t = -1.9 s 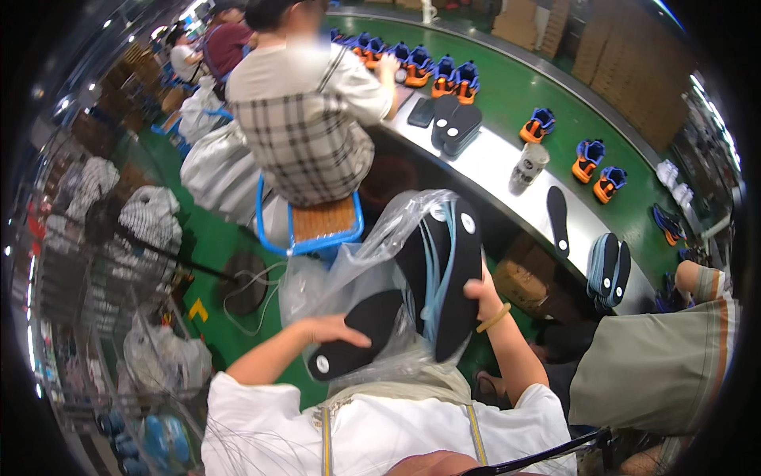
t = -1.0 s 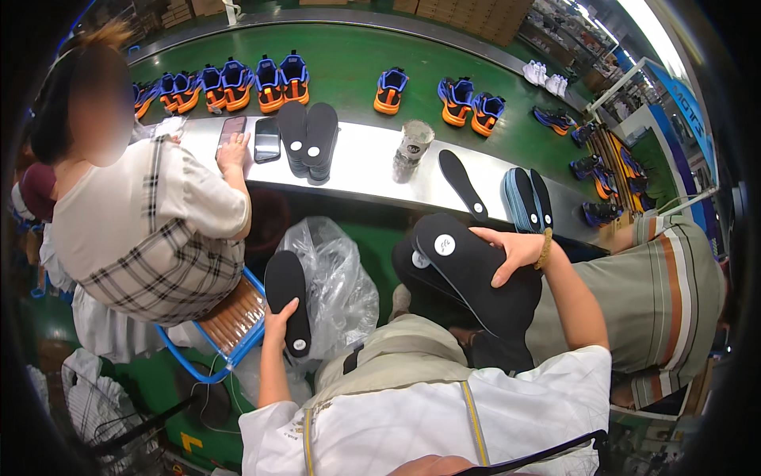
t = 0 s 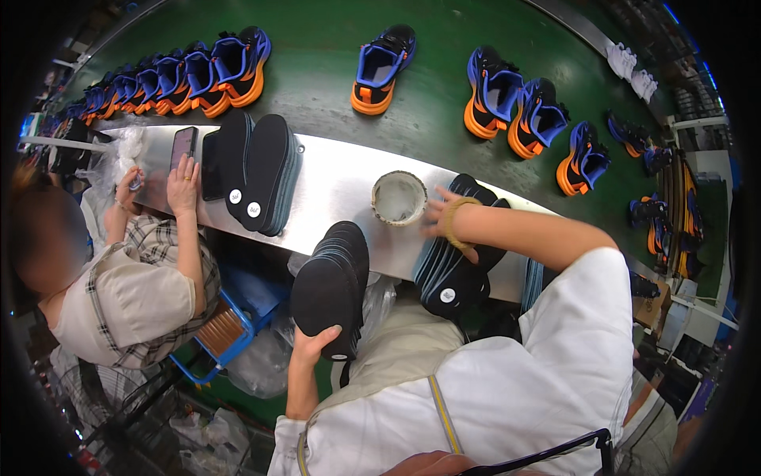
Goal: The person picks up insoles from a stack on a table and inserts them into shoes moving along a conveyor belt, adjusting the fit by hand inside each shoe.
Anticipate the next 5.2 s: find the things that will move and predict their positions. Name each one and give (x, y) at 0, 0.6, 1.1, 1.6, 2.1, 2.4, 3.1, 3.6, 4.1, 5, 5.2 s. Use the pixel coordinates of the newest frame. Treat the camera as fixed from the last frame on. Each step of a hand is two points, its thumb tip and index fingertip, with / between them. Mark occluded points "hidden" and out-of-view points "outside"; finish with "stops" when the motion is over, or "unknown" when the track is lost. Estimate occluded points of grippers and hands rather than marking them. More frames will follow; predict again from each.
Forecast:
stack of black insoles: (332, 287) (351, 276) (390, 282) (387, 290) (480, 258) (463, 252) (487, 253) stops
stack of black insoles: (460, 248) (469, 245) (473, 250) (474, 251) (533, 260) (522, 253) (528, 260) stops
empty clear plastic bag: (375, 300) (375, 300) hidden hidden hidden hidden (415, 297) (345, 396) (369, 431) (289, 435) (334, 428)
left hand: (336, 330)/(328, 300) (343, 323)/(339, 290) (375, 314)/(378, 286) (365, 340)/(365, 299) (475, 265)/(467, 255) (456, 243)/(438, 231) (414, 305)/(397, 301) (319, 429)/(312, 421) (369, 455)/(367, 445) (280, 445)/(275, 432) (286, 436)/(281, 419)
right hand: (480, 254)/(425, 229) (471, 255)/(479, 237) (480, 251)/(478, 236) (482, 256)/(482, 225) (548, 267)/(536, 243) (532, 254)/(535, 233) (552, 168)/(579, 144) (365, 407)/(352, 403) (384, 441)/(366, 423) (285, 446)/(279, 421) (323, 429)/(322, 418)

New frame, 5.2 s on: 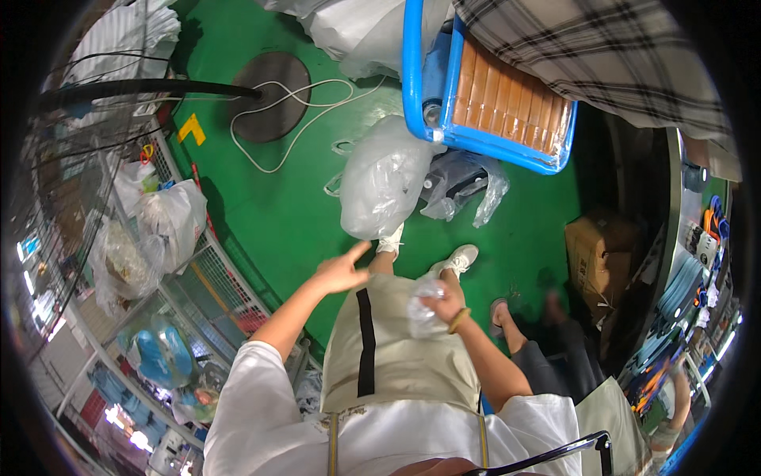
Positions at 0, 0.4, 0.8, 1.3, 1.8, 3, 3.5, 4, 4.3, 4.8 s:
empty clear plastic bag: (426, 307) (386, 235) hidden hidden hidden hidden hidden hidden hidden hidden
stuffed translucent plastic bag: (384, 178) (376, 172) (367, 220) (362, 204) (385, 221) hidden hidden hidden hidden hidden
black, blue and orange sneaker: (714, 159) (714, 159) (714, 159) (714, 159) (714, 159) (714, 159) (713, 144) (716, 173) (720, 176) (729, 231)
black, blue and orange sneaker: (709, 215) (709, 215) (709, 215) (709, 215) (709, 215) (709, 215) (709, 215) (706, 204) (703, 195) (699, 238)
left hand: (368, 279)/(365, 245) (353, 243)/(349, 237) (336, 312)/(334, 308) (344, 290)/(343, 286) (341, 278)/(332, 255) (719, 154)/(718, 148) (707, 172)/(705, 171) (709, 206)/(715, 221) (705, 205)/(707, 198) (713, 245)/(725, 243)
right hand: (419, 300)/(421, 283) (379, 224)/(368, 219) (376, 179)/(392, 167) (340, 218)/(332, 205) (380, 237)/(372, 216) (656, 291)/(666, 294) (649, 312)/(657, 313) (677, 314)/(683, 316) (700, 238)/(705, 242) (699, 299)/(704, 298)

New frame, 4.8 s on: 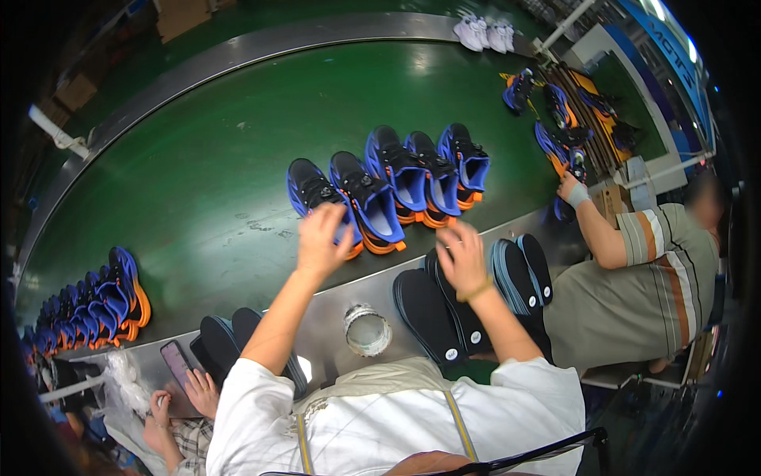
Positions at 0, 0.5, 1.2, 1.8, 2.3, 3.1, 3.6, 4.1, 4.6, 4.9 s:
black, blue and orange sneaker: (319, 202) (323, 210) (309, 228) (301, 224) (296, 228) (295, 227) (295, 228) (291, 230) (272, 233) (269, 240)
black insole with blue underside: hidden (442, 300) (317, 233) (312, 227) (311, 233) hidden hidden hidden (282, 245) (280, 248)
left hand: (354, 235)/(342, 199) (308, 185)/(299, 173) (296, 203)/(295, 204) (301, 206)/(297, 205) (298, 210)/(297, 218) (305, 209)/(292, 202) (310, 218)/(294, 206) (281, 206)/(268, 202) (292, 229)/(272, 208) (276, 245)/(270, 243)
right hand: (440, 249)/(441, 232) (457, 330)/(474, 312) (373, 258)/(377, 251) (326, 245)/(327, 234) (328, 244)/(328, 242) (324, 248)/(313, 240) (325, 253)/(317, 244) (324, 250)/(319, 245) (321, 271)/(322, 258) (338, 295)/(333, 282)

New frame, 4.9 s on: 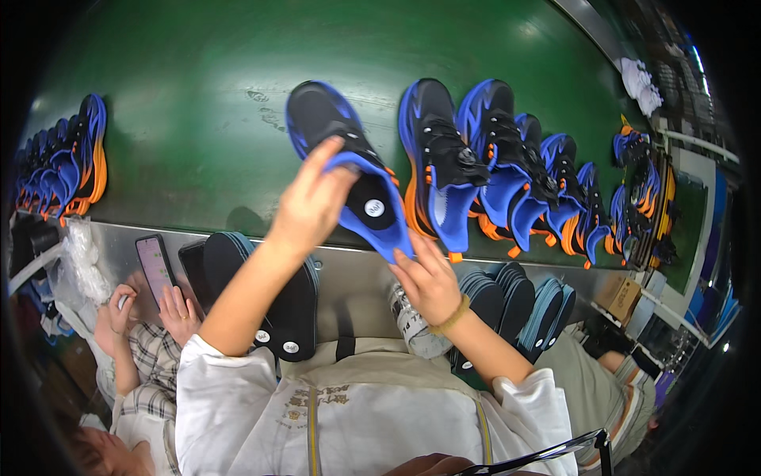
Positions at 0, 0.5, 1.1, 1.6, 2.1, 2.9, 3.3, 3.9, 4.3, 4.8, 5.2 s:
black, blue and orange sneaker: (347, 169) (276, 139) stops
black, blue and orange sneaker: (436, 164) (436, 164) (425, 166) (400, 162) (397, 161) (394, 170) (395, 167) (363, 154) stops
black, blue and orange sneaker: (492, 152) (492, 152) (492, 152) (492, 152) (492, 152) (492, 152) (492, 152) (489, 146) (514, 179) (490, 167) (474, 183)
black insole with blue underside: (369, 200) (272, 161) stops
black insole with blue underside: hidden (514, 302) (501, 267) (412, 180) (405, 175) (399, 180) (410, 205) (376, 175) stops
black insole with blue underside: hidden hidden hidden hidden hidden hidden hidden hidden hidden (499, 325) (535, 248)
left hand: (351, 178)/(346, 173) (243, 83)/(242, 80) (444, 122)/(419, 122) (415, 139)/(393, 143) (404, 142)/(390, 150) (398, 141)/(383, 113) (396, 175)/(391, 147) (346, 111)/(343, 103) (395, 134)/(389, 157) (503, 143)/(487, 122) (484, 148)/(465, 149)
right hand: (395, 270)/(398, 254) (498, 322)/(518, 305) (500, 267)/(495, 263) (410, 206)/(422, 194) (406, 192)/(408, 188) (404, 217)/(406, 202) (421, 252)/(424, 236) (441, 214)/(459, 183) (504, 260)/(518, 239) (479, 358)/(502, 348) (530, 287)/(536, 285)

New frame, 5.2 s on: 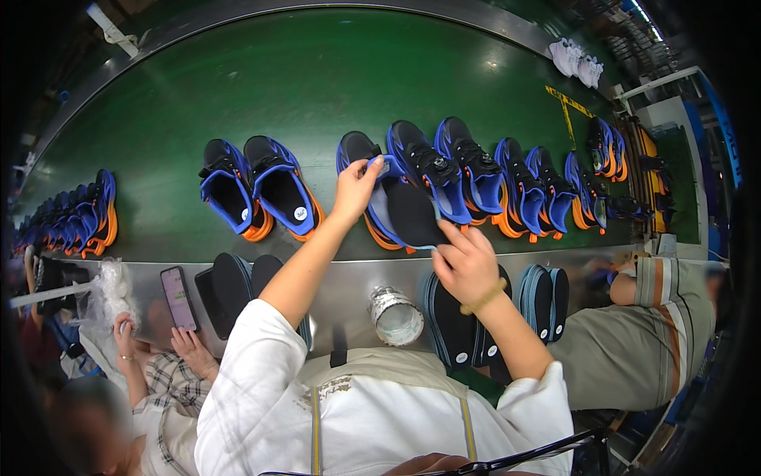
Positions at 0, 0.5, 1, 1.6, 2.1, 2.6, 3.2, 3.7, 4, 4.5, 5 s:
black, blue and orange sneaker: (375, 188) (367, 187) (367, 187) (370, 192) (367, 183) (357, 195) (337, 182) stops
black, blue and orange sneaker: (427, 171) (427, 171) (427, 171) (427, 171) (427, 171) (427, 171) (427, 171) (420, 173) (418, 179) (414, 185) (413, 187)
black insole with blue underside: (411, 214) (386, 193) (386, 200) (387, 201) (385, 208) (369, 208) (351, 195) stops
black insole with blue underside: hidden hidden hidden hidden hidden hidden (514, 292) (541, 286) (494, 233) (432, 194) (425, 196)
left hand: (379, 160)/(375, 168) (376, 162)/(372, 166) (379, 163)/(376, 171) (370, 159)/(362, 157) (382, 172)/(377, 155) (344, 183)/(349, 174) (328, 195)/(333, 201) (441, 187)/(423, 159) (428, 150)/(408, 158) (426, 165)/(411, 168) (424, 163)/(417, 171)
right hand: (439, 255)/(445, 253) (383, 209)/(387, 205) (395, 222)/(396, 223) (389, 227)/(389, 216) (382, 242)/(396, 239) (389, 265)/(387, 248) (505, 319)/(518, 299) (543, 311)/(549, 302) (496, 230)/(492, 231) (432, 213)/(441, 205) (427, 207)/(428, 206)

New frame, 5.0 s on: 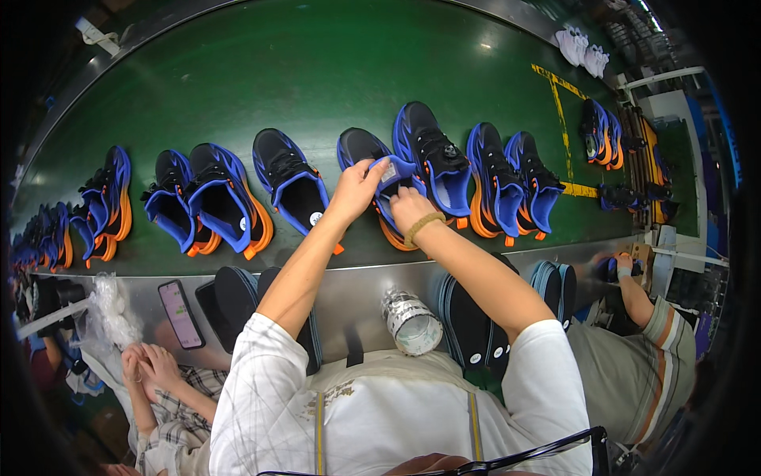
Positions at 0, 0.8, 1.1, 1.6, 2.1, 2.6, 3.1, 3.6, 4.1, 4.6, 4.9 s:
black, blue and orange sneaker: (379, 186) (381, 189) (379, 189) (378, 185) (382, 195) (365, 179) stops
black, blue and orange sneaker: (432, 161) (432, 161) (432, 161) (432, 161) (432, 161) (432, 161) (431, 163) (437, 184) stops
black insole with blue underside: (395, 194) (391, 200) (393, 200) (396, 200) (402, 221) (377, 196) stops
black insole with blue underside: hidden hidden hidden hidden hidden hidden (491, 304) (468, 207) (446, 188) (451, 193) (451, 186)
left hand: (386, 162)/(382, 170) (380, 161)/(382, 170) (399, 180)/(383, 170) (374, 163)/(361, 163) (385, 209)/(379, 199) (332, 160)/(340, 141) (447, 181)/(442, 148) (448, 151)/(432, 169) (450, 152)/(439, 165) (457, 162)/(436, 164) (453, 157)/(436, 164)
right hand: (396, 207)/(399, 205) (395, 220)/(393, 208) (375, 201)/(376, 189) (396, 233)/(399, 220) (422, 275)/(422, 260) (449, 260)/(450, 243) (482, 338)/(499, 325) (486, 236)/(489, 235) (441, 198)/(445, 197) (460, 212)/(463, 211) (449, 204)/(450, 205)

